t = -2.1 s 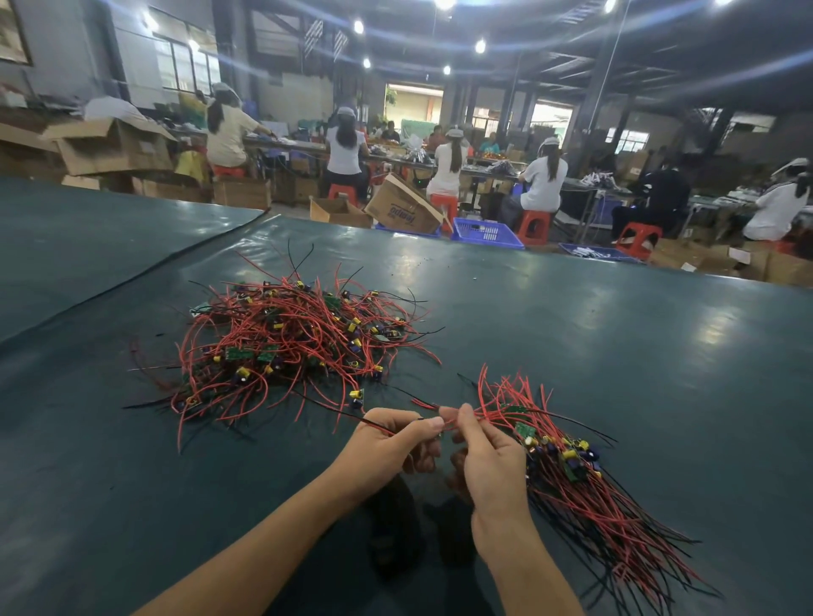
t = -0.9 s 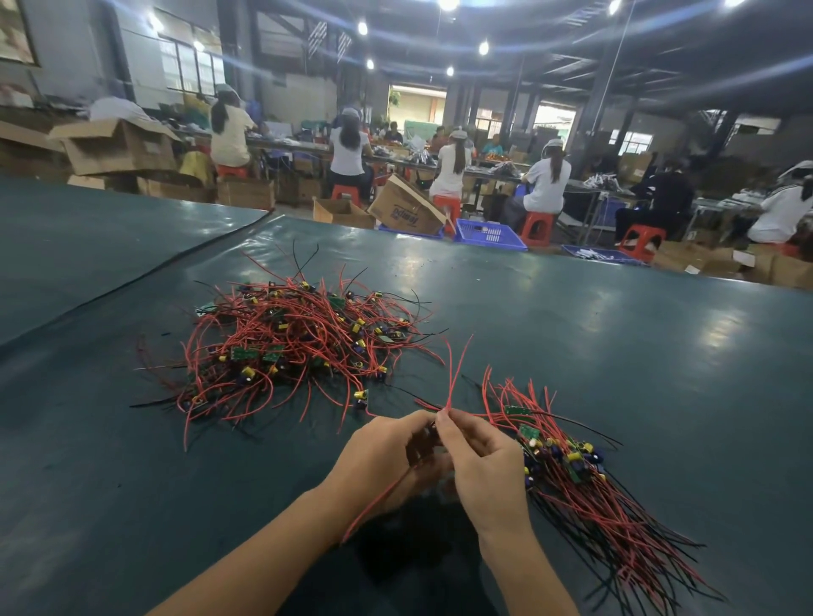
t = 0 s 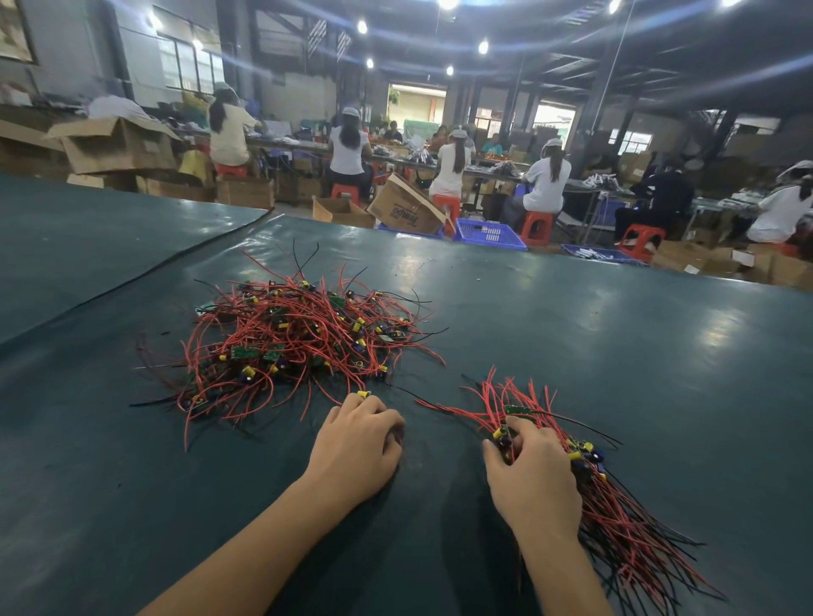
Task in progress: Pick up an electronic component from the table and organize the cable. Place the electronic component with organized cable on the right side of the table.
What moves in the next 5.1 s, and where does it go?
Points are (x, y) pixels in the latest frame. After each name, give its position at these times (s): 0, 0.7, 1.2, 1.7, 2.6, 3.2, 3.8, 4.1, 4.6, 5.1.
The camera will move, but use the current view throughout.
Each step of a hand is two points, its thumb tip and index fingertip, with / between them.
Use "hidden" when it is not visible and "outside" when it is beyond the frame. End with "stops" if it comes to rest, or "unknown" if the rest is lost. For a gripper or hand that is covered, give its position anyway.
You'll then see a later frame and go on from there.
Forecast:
small circuit board with red and black wires: (363, 396) (437, 446) (443, 441) (439, 436) (392, 379) (423, 414) (429, 421) (433, 425) (440, 428) (445, 433)
left hand: (397, 425)/(407, 418) (434, 441)/(462, 423) (420, 435)/(457, 420) (434, 445)/(457, 424) (398, 386)/(402, 365) (411, 425)/(415, 417) (431, 407)/(443, 407) (443, 410)/(453, 427) (451, 425)/(452, 432) (453, 416)/(437, 448)
right hand: (487, 436)/(507, 413) (455, 424)/(433, 435) (461, 416)/(443, 445) (446, 427)/(445, 418) (459, 413)/(479, 395) (451, 406)/(427, 423) (451, 409)/(435, 416) (453, 410)/(439, 417) (448, 413)/(429, 425) (458, 408)/(438, 426)

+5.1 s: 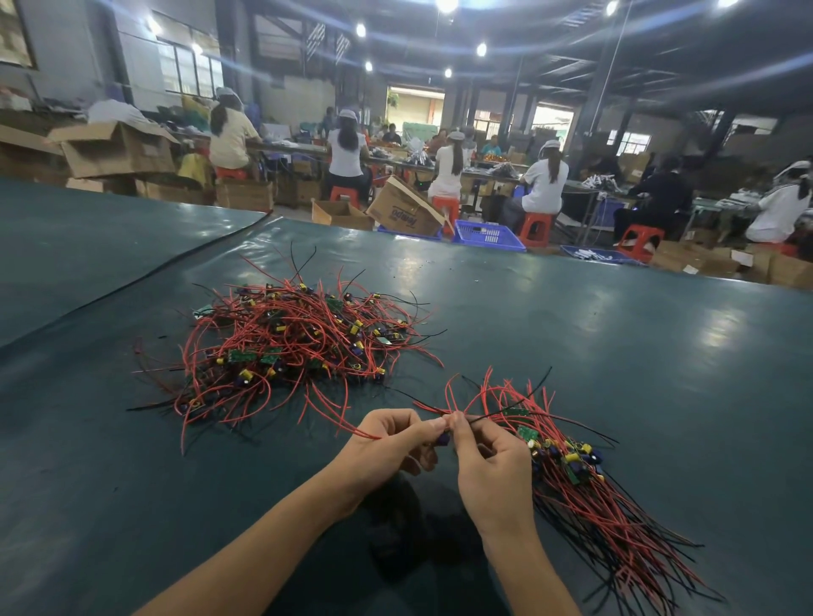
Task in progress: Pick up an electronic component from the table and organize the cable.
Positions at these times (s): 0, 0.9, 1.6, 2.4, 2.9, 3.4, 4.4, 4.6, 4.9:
small circuit board with red and black wires: (441, 436) (450, 442) (441, 445) (441, 442) (429, 408) (430, 416) (380, 376) (421, 419) (436, 419)
left hand: (449, 418)/(433, 451) (456, 431)/(445, 457) (449, 430)/(427, 457) (448, 428)/(428, 457) (419, 390)/(420, 413) (440, 421)/(439, 423) (376, 352)/(396, 392) (426, 382)/(417, 441) (435, 402)/(442, 449)
right hand: (454, 410)/(434, 429) (460, 408)/(436, 423) (525, 404)/(503, 406) (467, 405)/(439, 429) (537, 400)/(497, 410) (538, 397)/(497, 414) (519, 391)/(478, 406) (450, 402)/(423, 417) (453, 407)/(429, 421)

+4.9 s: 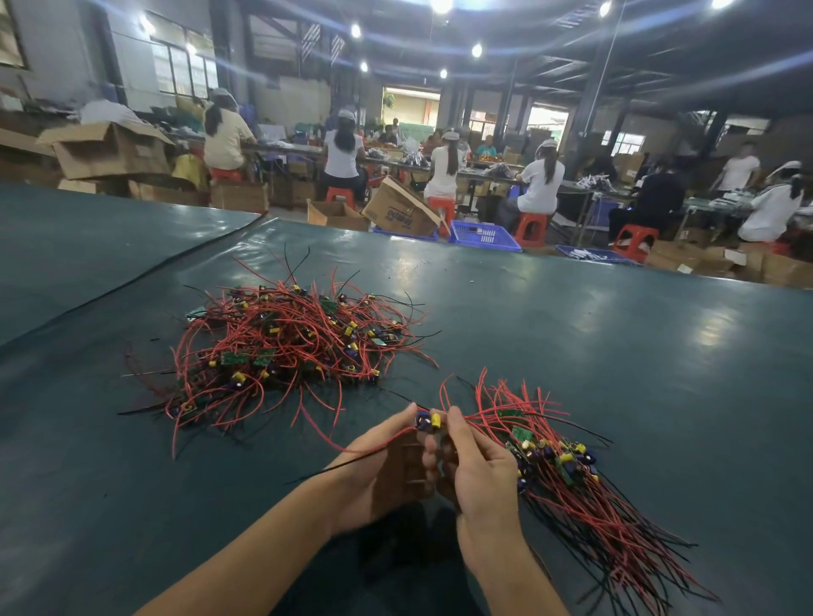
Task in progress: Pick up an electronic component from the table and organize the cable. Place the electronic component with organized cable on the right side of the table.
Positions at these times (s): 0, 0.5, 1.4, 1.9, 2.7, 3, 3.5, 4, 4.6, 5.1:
small circuit board with red and black wires: (428, 420) (414, 423) (400, 410) (426, 432) (409, 433) (436, 417) (486, 441) (491, 454) (486, 458) hidden
small circuit board with red and black wires: hidden hidden hidden hidden hidden hidden hidden hidden (320, 383) (420, 446)
left hand: (427, 403)/(433, 451) (445, 411)/(440, 457) (426, 399)/(426, 448) (457, 427)/(439, 474) (436, 438)/(437, 458) (396, 418)/(407, 409) (332, 408)/(318, 377) (347, 397)/(345, 377) (335, 395)/(348, 385) (410, 437)/(422, 435)
right hand: (445, 408)/(421, 422) (439, 410)/(418, 415) (481, 392)/(443, 420) (498, 403)/(477, 420) (427, 425)/(415, 398) (427, 423)/(434, 401) (470, 432)/(484, 430) (470, 431)/(486, 416) (461, 433)/(472, 420) (412, 458)/(412, 425)

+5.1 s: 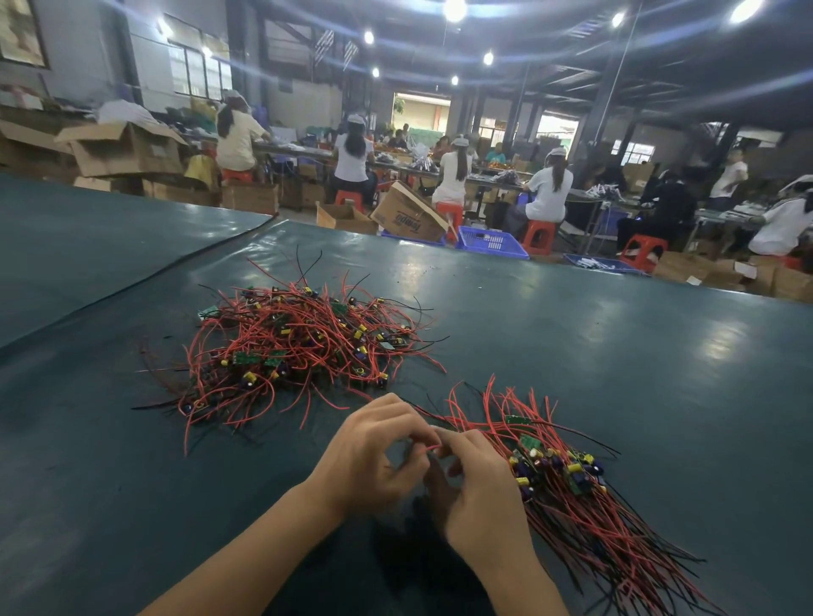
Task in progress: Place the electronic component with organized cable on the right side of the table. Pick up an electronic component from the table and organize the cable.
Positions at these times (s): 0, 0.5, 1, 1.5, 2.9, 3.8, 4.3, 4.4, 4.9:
small circuit board with red and black wires: (429, 451) (434, 437) (435, 434) (427, 432) (448, 436) (438, 452) (434, 435) (432, 435) (427, 430)
left hand: (419, 441)/(432, 440) (436, 421)/(432, 437) (423, 409)/(435, 429) (427, 412)/(431, 422) (439, 413)/(449, 425) (447, 430)/(430, 441) (441, 421)/(432, 429) (440, 418)/(431, 430) (434, 411)/(426, 424)
right hand: (420, 462)/(421, 429) (458, 423)/(449, 445) (468, 416)/(448, 423) (478, 416)/(454, 426) (492, 411)/(468, 413) (453, 419)/(423, 437) (469, 414)/(448, 425) (481, 411)/(458, 418) (528, 406)/(513, 404)

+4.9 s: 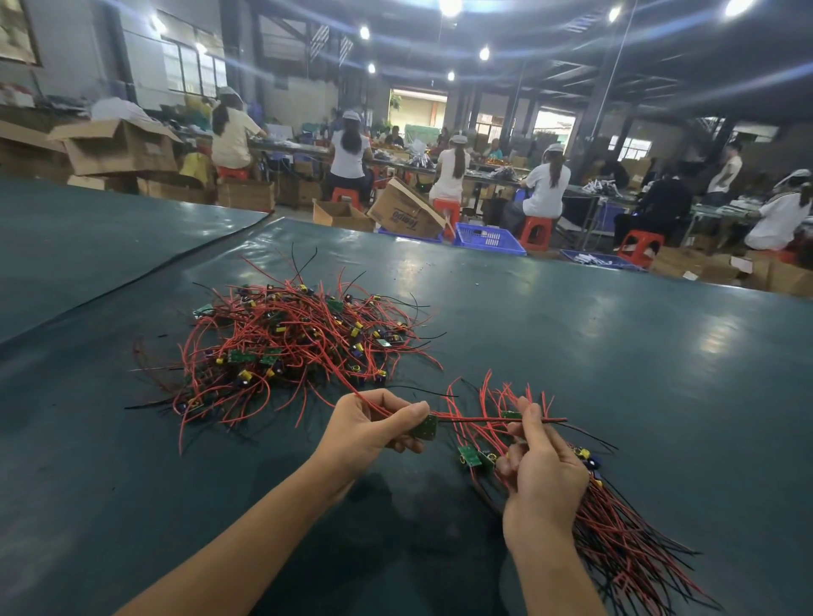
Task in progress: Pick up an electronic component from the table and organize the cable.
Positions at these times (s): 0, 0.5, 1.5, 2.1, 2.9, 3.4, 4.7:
small circuit board with red and black wires: (424, 427) (418, 413) (424, 449) (448, 450) (435, 432) (425, 431) hidden
small circuit board with red and black wires: (268, 359) (268, 359) (268, 359) (268, 359) (268, 359) (268, 359) (282, 375)
left hand: (431, 407)/(423, 421) (415, 393)/(415, 410) (451, 407)/(441, 465) (474, 481)/(481, 466) (442, 401)/(452, 470) (424, 390)/(426, 475) (280, 387)/(278, 362)
right hand: (526, 401)/(510, 400) (555, 418)/(565, 386) (449, 412)/(426, 437) (480, 416)/(463, 451) (538, 411)/(515, 413) (464, 406)/(445, 456) (493, 416)/(482, 417)

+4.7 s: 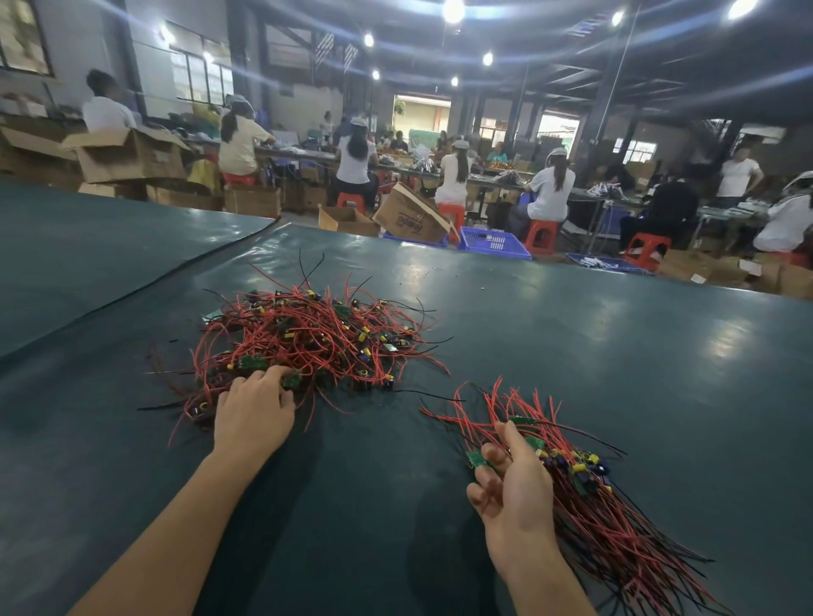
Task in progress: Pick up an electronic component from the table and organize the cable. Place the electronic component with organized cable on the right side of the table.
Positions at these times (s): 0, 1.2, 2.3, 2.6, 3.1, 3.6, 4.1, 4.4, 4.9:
small circuit board with red and black wires: (291, 380) (422, 448) (450, 424) (446, 429) (456, 441) (451, 446) (447, 452) (441, 444) (450, 448)
left hand: (288, 391)/(285, 367) (446, 438)/(449, 427) (429, 406)/(438, 409) (446, 411)/(424, 424) (457, 425)/(461, 456) (455, 431)/(442, 474) (455, 437)/(437, 474) (446, 430)/(426, 465) (454, 435)/(440, 477)
right hand: (500, 420)/(489, 421) (452, 415)/(423, 431) (471, 419)/(455, 408) (468, 417)/(456, 406) (466, 417)/(449, 412) (455, 421)/(441, 431) (534, 414)/(526, 415) (543, 404)/(526, 407) (453, 420)/(448, 433)

